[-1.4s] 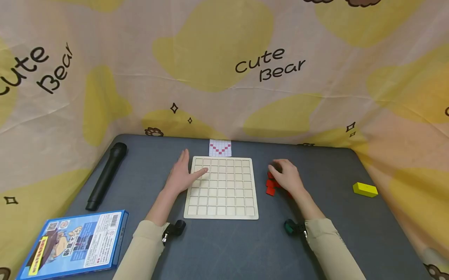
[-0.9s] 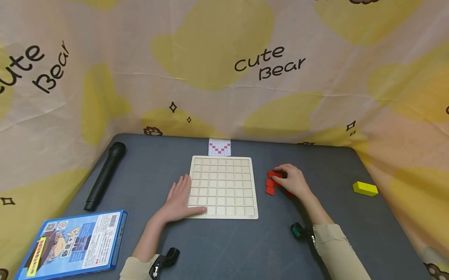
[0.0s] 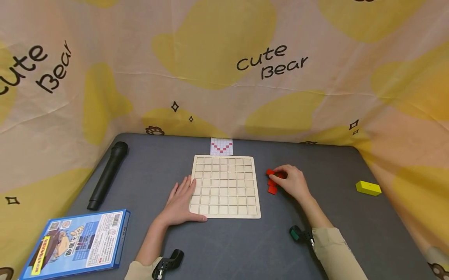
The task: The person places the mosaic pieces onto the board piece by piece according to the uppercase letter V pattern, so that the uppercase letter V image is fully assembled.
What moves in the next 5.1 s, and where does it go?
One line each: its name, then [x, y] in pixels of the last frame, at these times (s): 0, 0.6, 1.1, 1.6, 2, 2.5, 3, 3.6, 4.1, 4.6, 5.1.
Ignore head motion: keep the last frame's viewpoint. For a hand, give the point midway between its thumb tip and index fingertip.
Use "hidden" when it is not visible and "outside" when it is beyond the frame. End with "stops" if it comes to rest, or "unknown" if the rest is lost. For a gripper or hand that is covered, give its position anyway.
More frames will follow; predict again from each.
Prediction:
red square mosaic tile: [270, 172] [244, 184] [226, 199] stops
red square mosaic tile: [272, 190] [272, 190] [272, 190] [272, 190] [272, 190] [272, 190] [273, 190] [272, 189] [260, 188] [236, 186] [217, 190]
right hand: [270, 174] [243, 187] [225, 201] [223, 201] [226, 199] [255, 190] [274, 192] [273, 193] [261, 191] [236, 190] [217, 192]

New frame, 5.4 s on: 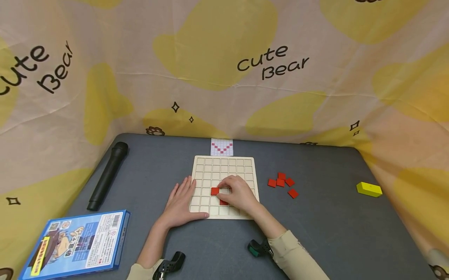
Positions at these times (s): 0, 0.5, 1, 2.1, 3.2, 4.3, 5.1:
red square mosaic tile: [272, 183] [272, 183] [272, 183] [272, 183] [232, 181] [207, 183] [207, 183]
right hand: [215, 192] [221, 190] [254, 183] [272, 185] [231, 184] [206, 183] [232, 179]

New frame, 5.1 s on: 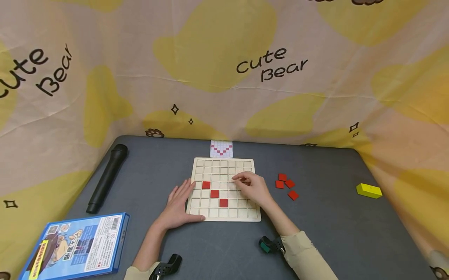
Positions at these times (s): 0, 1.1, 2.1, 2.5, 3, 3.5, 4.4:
red square mosaic tile: [280, 184] [279, 184] [267, 179] [247, 178] [221, 179] [204, 178] [198, 177]
right hand: [232, 181] [280, 187] [268, 182] [247, 180] [222, 182] [204, 180] [200, 177]

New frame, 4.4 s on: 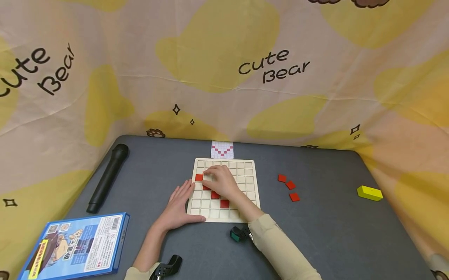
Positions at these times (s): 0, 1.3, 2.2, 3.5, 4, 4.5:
red square mosaic tile: [282, 178] [281, 178] [281, 178] [239, 192] [234, 195] [233, 195]
right hand: [201, 177] [278, 179] [282, 180] [239, 195] [234, 197] [234, 195]

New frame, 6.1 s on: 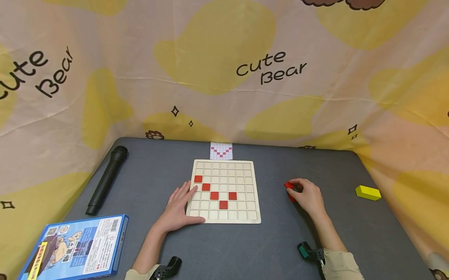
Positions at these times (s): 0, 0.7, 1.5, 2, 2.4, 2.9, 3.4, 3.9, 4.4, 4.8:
red square mosaic tile: [289, 185] [287, 185] [259, 185] [243, 186] stops
right hand: [287, 187] [285, 186] [257, 186] [241, 188] [239, 188] [246, 186] [266, 189] [289, 196] stops

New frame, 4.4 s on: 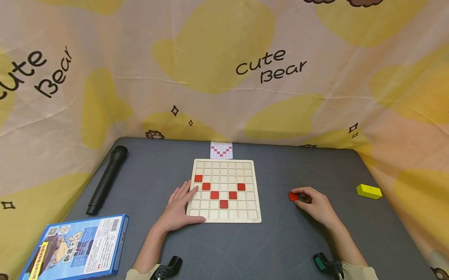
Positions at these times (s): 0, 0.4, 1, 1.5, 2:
red square mosaic tile: [293, 196] [292, 195] [278, 191] [264, 186] [252, 180]
right hand: [292, 198] [290, 197] [277, 192] [261, 187] [250, 181]

